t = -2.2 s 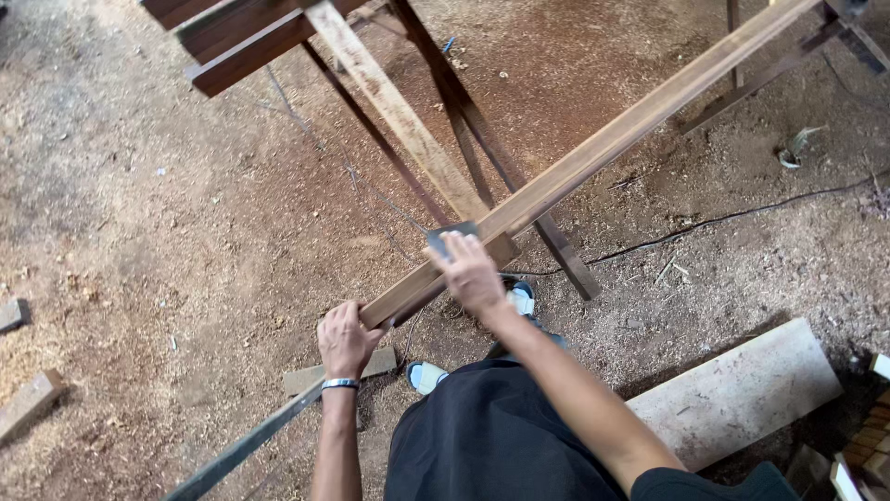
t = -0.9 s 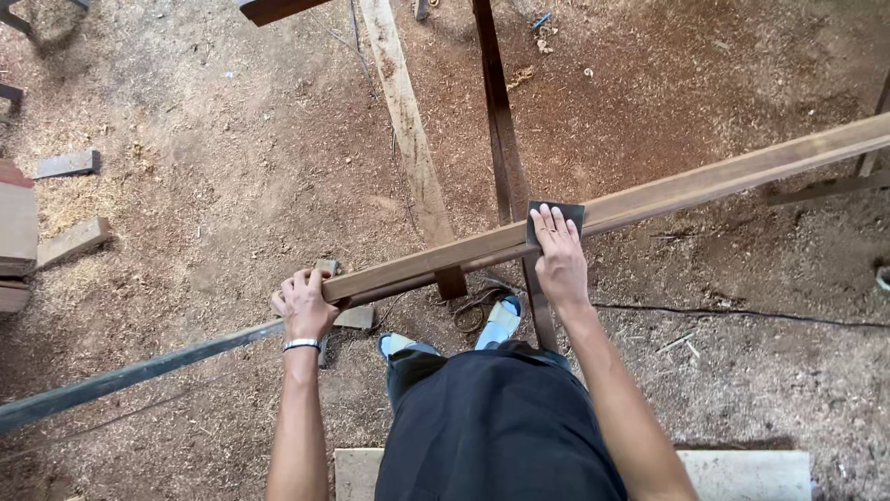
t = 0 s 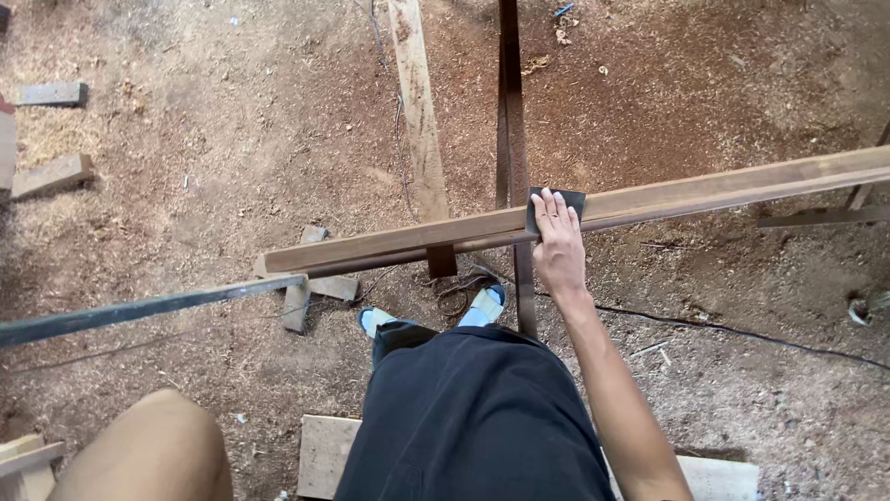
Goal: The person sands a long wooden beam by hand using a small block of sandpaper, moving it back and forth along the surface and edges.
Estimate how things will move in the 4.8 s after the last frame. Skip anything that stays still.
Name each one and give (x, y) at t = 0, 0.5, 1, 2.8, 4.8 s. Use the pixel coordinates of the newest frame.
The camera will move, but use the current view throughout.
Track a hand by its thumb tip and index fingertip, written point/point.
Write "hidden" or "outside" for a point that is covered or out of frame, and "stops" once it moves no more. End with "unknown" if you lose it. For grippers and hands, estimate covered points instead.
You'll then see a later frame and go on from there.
dark sandpaper block: (555, 210) (555, 218) (563, 214) (422, 244) (542, 223)
right hand: (551, 236)/(539, 194) (551, 245)/(539, 202) (562, 241)/(545, 199) (421, 258)/(408, 239) (532, 236)/(523, 225)

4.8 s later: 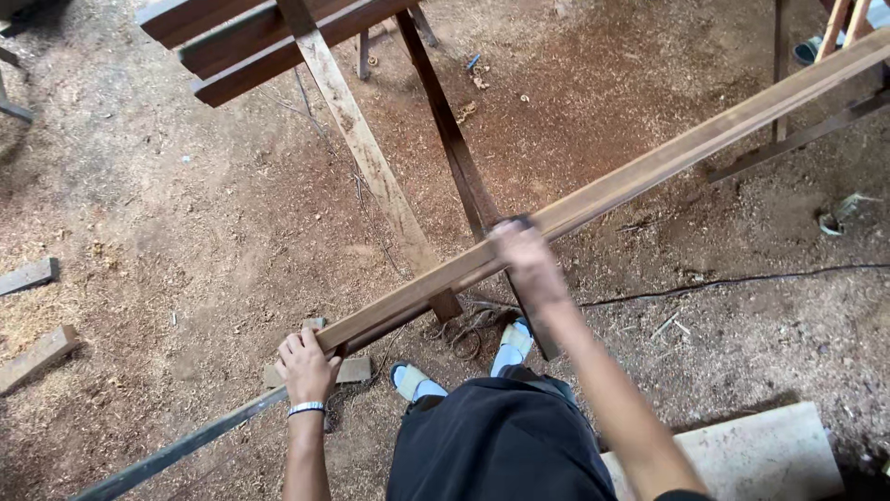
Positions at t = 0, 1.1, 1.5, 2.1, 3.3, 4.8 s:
dark sandpaper block: (512, 232) (460, 272) (569, 212) (520, 241) (544, 216) (439, 292)
right hand: (506, 246)/(495, 240) (469, 278)/(448, 267) (547, 234)/(538, 219) (525, 261)/(499, 234) (543, 240)/(521, 213) (455, 304)/(437, 288)

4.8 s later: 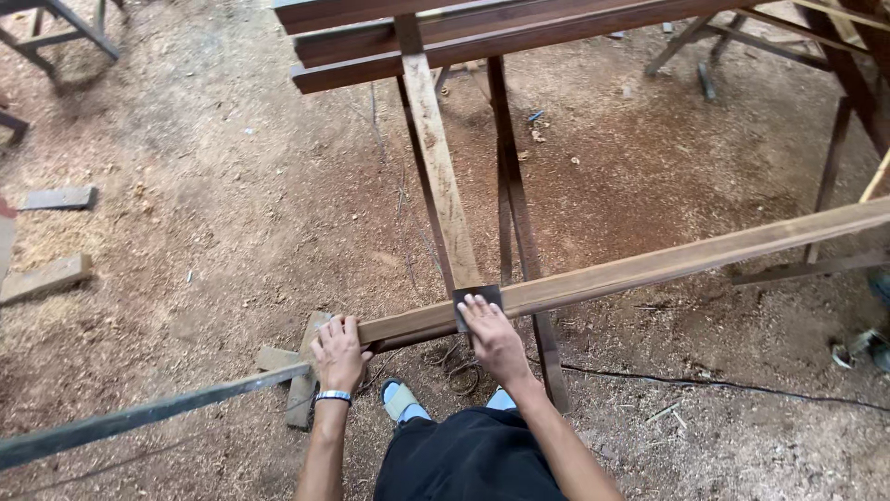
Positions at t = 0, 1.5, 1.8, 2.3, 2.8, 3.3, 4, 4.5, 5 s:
dark sandpaper block: (478, 305) (517, 294) (566, 280) (538, 292) (521, 286) (420, 306) (494, 290) (413, 314) (388, 305)
left hand: (372, 353)/(355, 321) (382, 354)/(364, 323) (390, 352)/(372, 322) (401, 346)/(384, 313) (387, 336)/(360, 307) (386, 340)/(368, 314) (384, 338)/(364, 311) (381, 334)/(365, 310) (380, 327)/(359, 306)
right hand: (490, 320)/(477, 300) (518, 308)/(495, 290) (555, 293)/(537, 271) (522, 304)/(508, 288) (527, 297)/(507, 281) (443, 318)/(418, 299) (497, 310)/(475, 284) (431, 323)/(408, 307) (408, 320)/(376, 303)

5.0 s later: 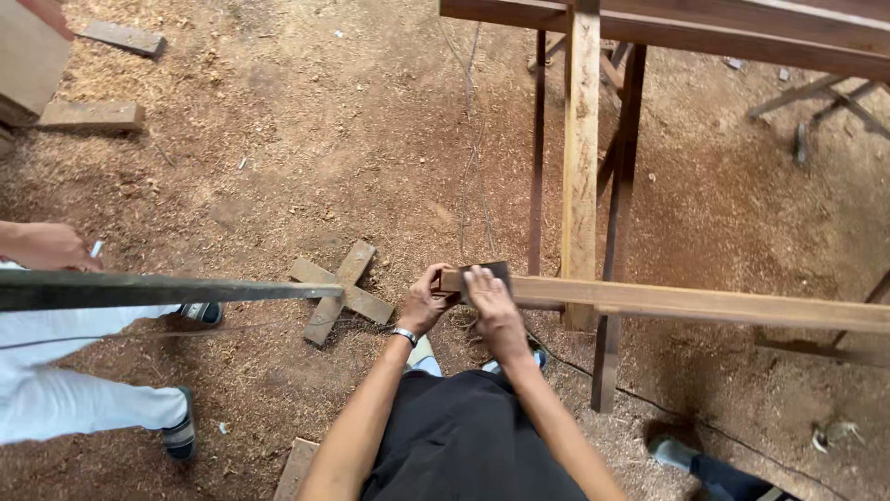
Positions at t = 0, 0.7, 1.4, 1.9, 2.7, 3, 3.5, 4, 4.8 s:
dark sandpaper block: (485, 280) (472, 290) (525, 292) (499, 295) (594, 306) (480, 291) (521, 285) (513, 283) (469, 292)
left hand: (464, 297)/(448, 269) (460, 297)/(453, 272) (461, 303)/(456, 279) (463, 304)/(457, 281) (467, 303)/(457, 277) (464, 303)/(460, 279) (468, 307)/(460, 281) (467, 307)/(460, 283) (460, 305)/(452, 280)
right hand: (499, 301)/(476, 274) (491, 314)/(463, 284) (527, 311)/(511, 285) (510, 317)/(491, 288) (585, 324)/(577, 293) (498, 316)/(476, 285) (522, 308)/(505, 277) (516, 301)/(500, 274) (480, 314)/(461, 288)

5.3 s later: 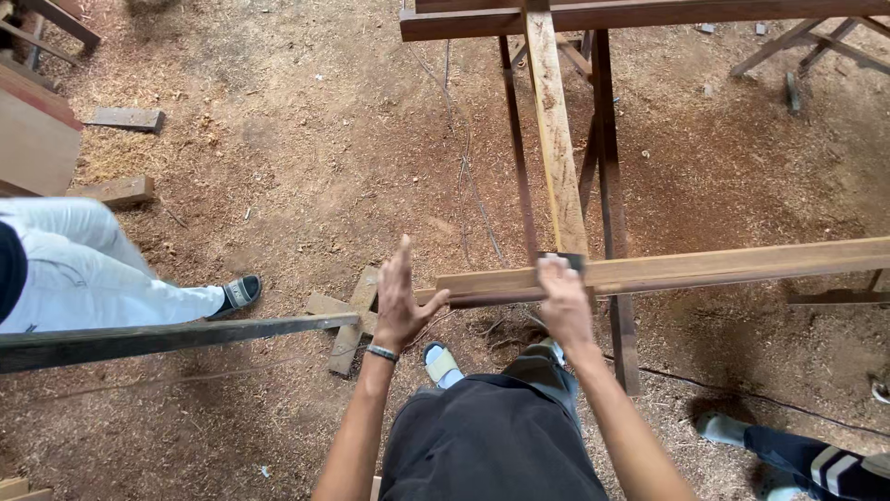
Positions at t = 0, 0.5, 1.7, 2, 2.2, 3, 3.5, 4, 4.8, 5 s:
dark sandpaper block: (560, 267) (547, 273) (492, 291) (444, 284) (452, 293) (451, 272) (564, 271) (629, 273) (584, 269) (603, 272)
left hand: (448, 297)/(402, 248) (440, 310)/(425, 276) (445, 307)/(436, 284) (437, 310)/(428, 286) (428, 312)/(420, 291) (433, 304)/(419, 284) (441, 306)/(418, 285) (432, 308)/(416, 287) (414, 304)/(405, 279) (412, 309)/(406, 280)
right hand: (557, 289)/(542, 260) (546, 293)/(524, 267) (495, 315)/(482, 282) (445, 314)/(433, 281) (448, 327)/(433, 294) (455, 294)/(442, 273) (545, 289)/(533, 266) (603, 287)/(604, 260) (587, 281)/(582, 261) (593, 289)/(589, 269)

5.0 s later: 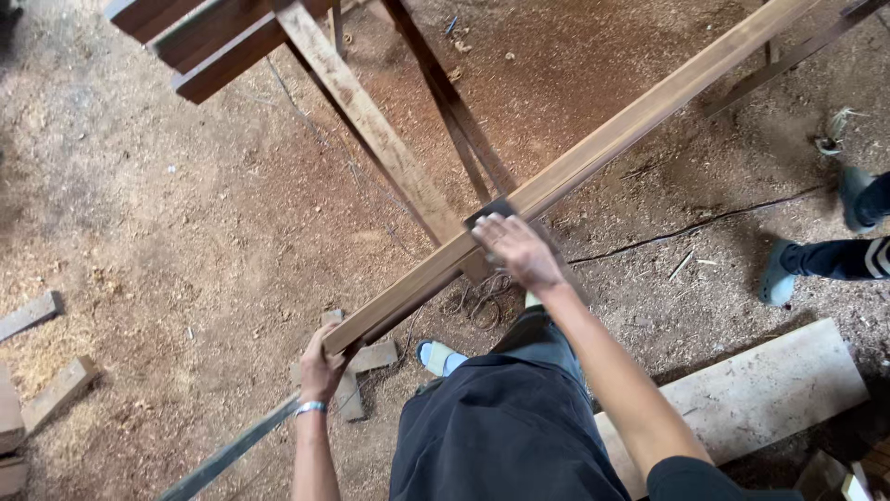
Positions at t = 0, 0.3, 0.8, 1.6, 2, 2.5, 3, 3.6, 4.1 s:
dark sandpaper block: (491, 221) (545, 179) (567, 148) (540, 175) (529, 197) (500, 209) (597, 121) (658, 86) (667, 83)
left hand: (356, 347)/(335, 326) (361, 325)/(327, 306) (480, 252)/(449, 220) (479, 258)/(454, 223) (475, 257)/(452, 222) (479, 258)/(446, 234) (475, 255)/(428, 252) (477, 245)/(435, 233) (508, 235)/(469, 234)
right hand: (492, 241)/(477, 227) (538, 198)/(520, 180) (567, 171)/(541, 161) (548, 196)/(519, 182) (550, 205)/(531, 197) (517, 220)/(494, 217) (603, 143)/(580, 133) (664, 108)/(640, 93) (665, 97)/(650, 72)

